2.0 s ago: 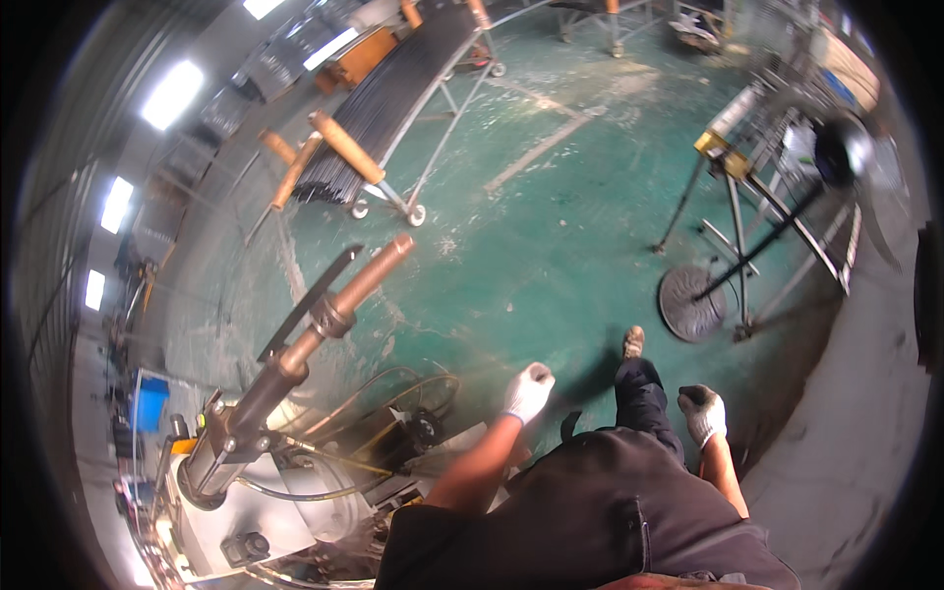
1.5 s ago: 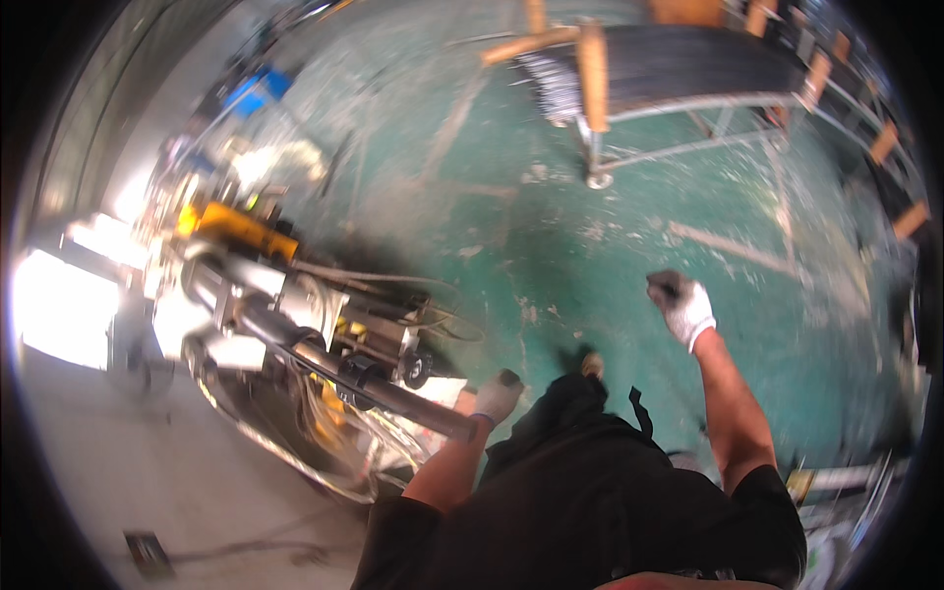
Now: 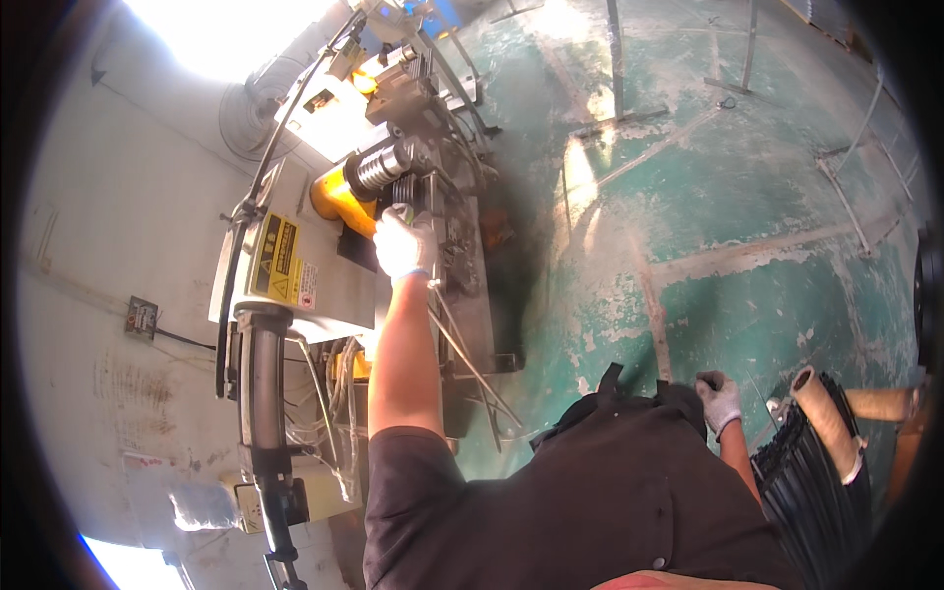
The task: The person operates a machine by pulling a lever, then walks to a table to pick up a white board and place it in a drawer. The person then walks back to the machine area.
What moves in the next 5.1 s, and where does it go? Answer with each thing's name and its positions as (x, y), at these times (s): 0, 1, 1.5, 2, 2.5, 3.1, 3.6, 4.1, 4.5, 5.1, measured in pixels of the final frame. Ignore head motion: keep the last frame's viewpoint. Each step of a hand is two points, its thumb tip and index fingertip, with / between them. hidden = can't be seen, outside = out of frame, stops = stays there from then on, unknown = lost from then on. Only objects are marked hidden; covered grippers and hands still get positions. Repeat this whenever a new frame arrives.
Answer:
green and white tape measure: (398, 217) (508, 172) (498, 151) (423, 131) (412, 121) (406, 168) (410, 254) (406, 270) (405, 273) (405, 280)
left hand: (426, 214)/(397, 213) (509, 178)/(493, 162) (502, 147)/(486, 149) (451, 219)/(449, 217) (426, 202)/(424, 203) (416, 196)/(410, 198) (405, 207)/(405, 215) (403, 214)/(403, 222) stops
right hand: (701, 385)/(701, 380) (503, 160)/(508, 169) (494, 144)/(494, 152) (442, 48)/(440, 54) (422, 63)/(421, 66) (425, 64)/(423, 67) (421, 60)/(420, 62) stops

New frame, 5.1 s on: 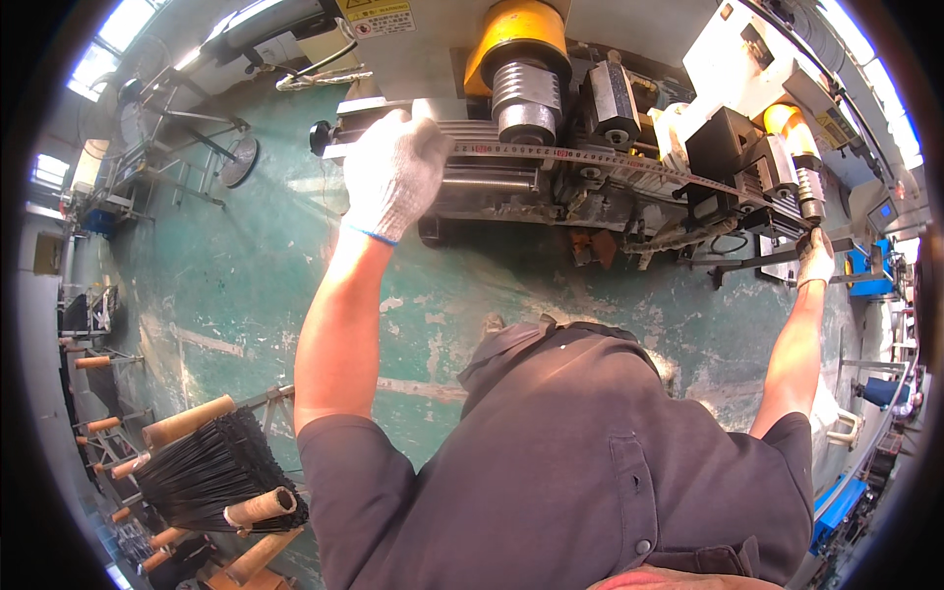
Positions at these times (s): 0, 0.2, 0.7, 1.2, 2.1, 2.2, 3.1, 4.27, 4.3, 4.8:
left hand: (444, 141)/(433, 137) (445, 140)/(434, 140) (445, 141)/(433, 140) (444, 141)/(435, 141) (436, 131)/(432, 128) (440, 137)/(433, 131) (454, 149)/(449, 135) (452, 142)/(445, 139) (451, 142)/(444, 138) (466, 151)/(461, 137)
right hand: (816, 226)/(814, 223) (817, 227)/(816, 224) (817, 226)/(815, 224) (816, 224)/(813, 223) outside outside outside unknown

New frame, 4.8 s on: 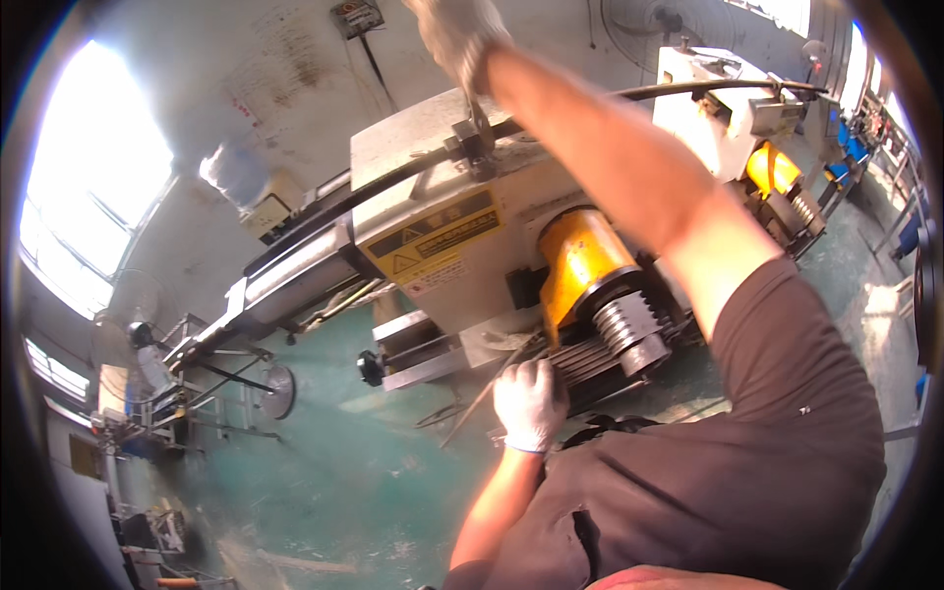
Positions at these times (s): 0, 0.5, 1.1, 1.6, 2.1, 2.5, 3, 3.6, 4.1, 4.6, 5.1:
adjustable steel wrench: (468, 81) (471, 71) (512, 101) (411, 58) (400, 158) (400, 158) hidden hidden hidden hidden hidden
black handwheel with crank: (369, 367) (369, 367) (369, 367) (369, 367) (369, 367) (369, 367) (369, 367) (369, 367) (369, 367) (364, 378) (361, 388)
left hand: (555, 375)/(547, 366) (549, 376)/(544, 376) (547, 381)/(540, 375) (548, 384)/(538, 377) (548, 382)/(540, 376) (544, 377)/(540, 373) (556, 384)/(528, 353) (276, 423)/(265, 412) (200, 350)/(196, 344) (194, 354)/(190, 348) (194, 356)/(189, 350)
right hand: (408, 1)/(408, 15) outside/(568, 1) (462, 101)/(465, 130) outside (409, 131)/(414, 119) (462, 131)/(462, 110) (569, 282)/(556, 257) (437, 476)/(437, 471) (377, 411)/(377, 391) (368, 389)/(376, 365) (372, 385)/(367, 359)

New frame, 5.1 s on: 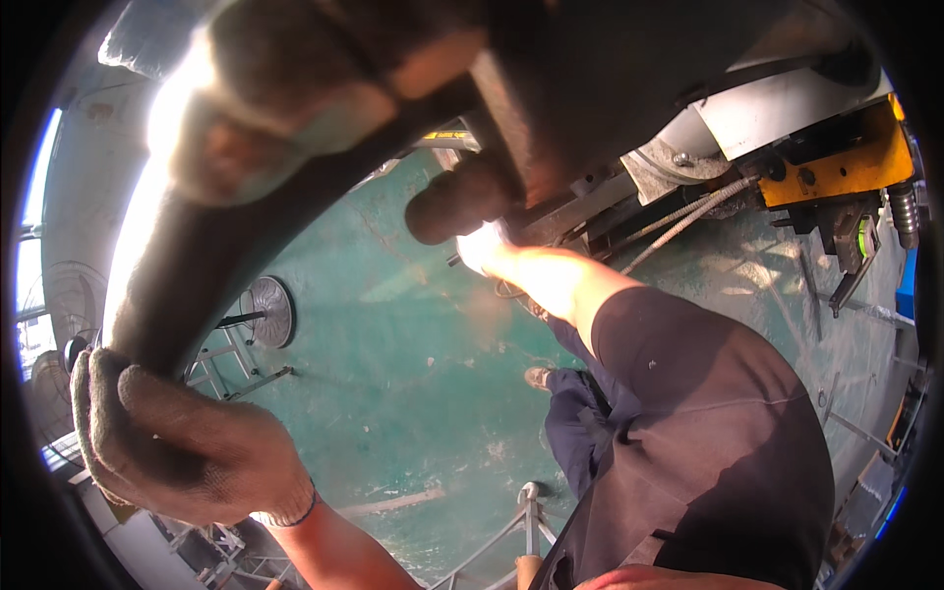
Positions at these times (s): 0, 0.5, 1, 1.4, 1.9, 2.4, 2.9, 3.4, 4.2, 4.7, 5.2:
green and white tape measure: (866, 237) (866, 237) (866, 237) (866, 237) (845, 224) (874, 288) (877, 291) (899, 281) (921, 285) (918, 280) hidden
black handwheel with crank: (465, 245) (461, 240) (477, 223) stops
left hand: (123, 375)/(103, 357) (119, 374)/(99, 343) (132, 365)/(112, 337) (134, 327)/(120, 318) (826, 305)/(824, 264) (893, 309)/(861, 253) (880, 299)/(870, 256) (876, 279)/(874, 265) stops
right hand: (472, 236)/(456, 196) (468, 235)/(454, 205) (484, 263)/(485, 235) (678, 386)/(666, 368) (844, 242)/(845, 198) (853, 332)/(861, 277) (871, 306)/(867, 277) (907, 252)/(900, 246) (905, 177)/(899, 168) (909, 203)/(902, 189) (902, 165)/(899, 157)

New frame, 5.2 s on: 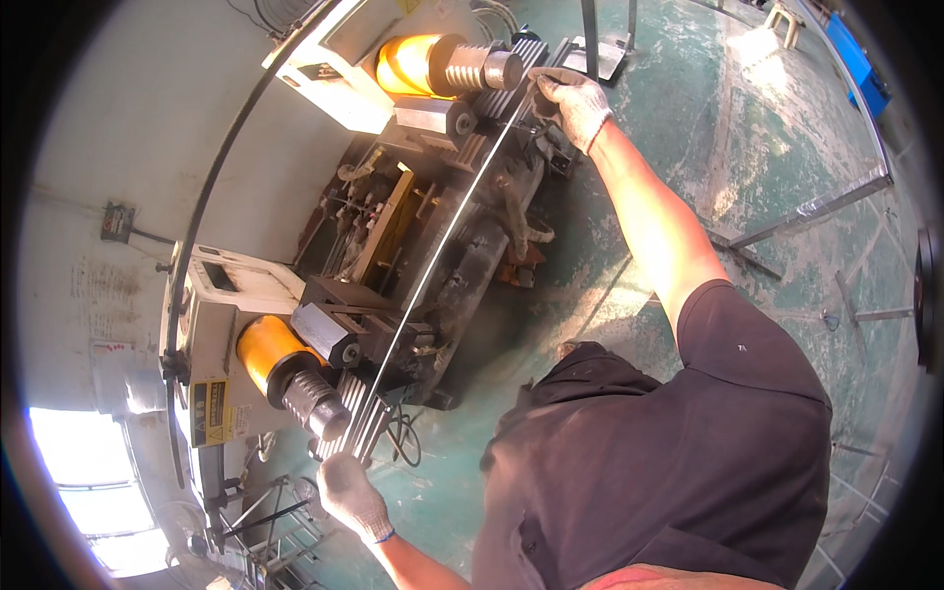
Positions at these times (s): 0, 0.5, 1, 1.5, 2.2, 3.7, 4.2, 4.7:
green and white tape measure: (339, 466) (335, 463) (337, 453) (352, 441) (356, 413) (328, 462) (341, 439) hidden
left hand: (349, 459)/(346, 456) (345, 459)/(340, 452) (350, 439)/(347, 438) (344, 446)/(342, 447) (343, 443)/(340, 439) (332, 455)/(329, 449) (348, 436)/(339, 434) (347, 413)/(334, 412)
right hand: (541, 77)/(532, 73) (530, 71)/(527, 65) (545, 62)/(542, 53) (549, 44)/(546, 40) (551, 37)/(549, 36) (210, 348)/(198, 337) (105, 297)/(105, 287) (178, 373)/(167, 355)

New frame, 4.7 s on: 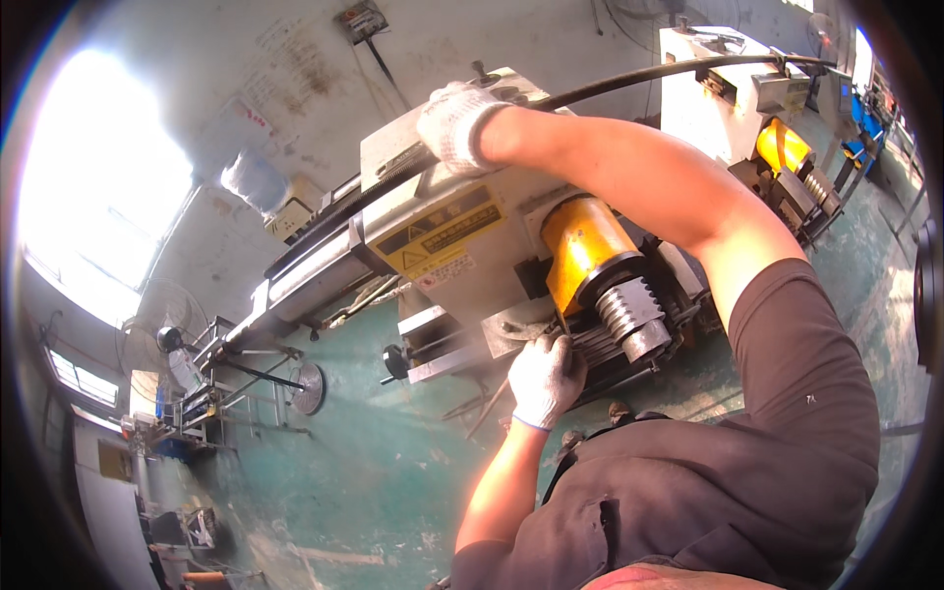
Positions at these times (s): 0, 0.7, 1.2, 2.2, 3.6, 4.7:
adjustable steel wrench: (404, 156) (404, 156) (406, 154) (404, 92) (457, 108) (472, 51)
right hand: (447, 162)/(443, 136) (447, 160)/(448, 146) (460, 129)/(437, 132) (372, 12)/(372, 34) outside/(540, 46) outside

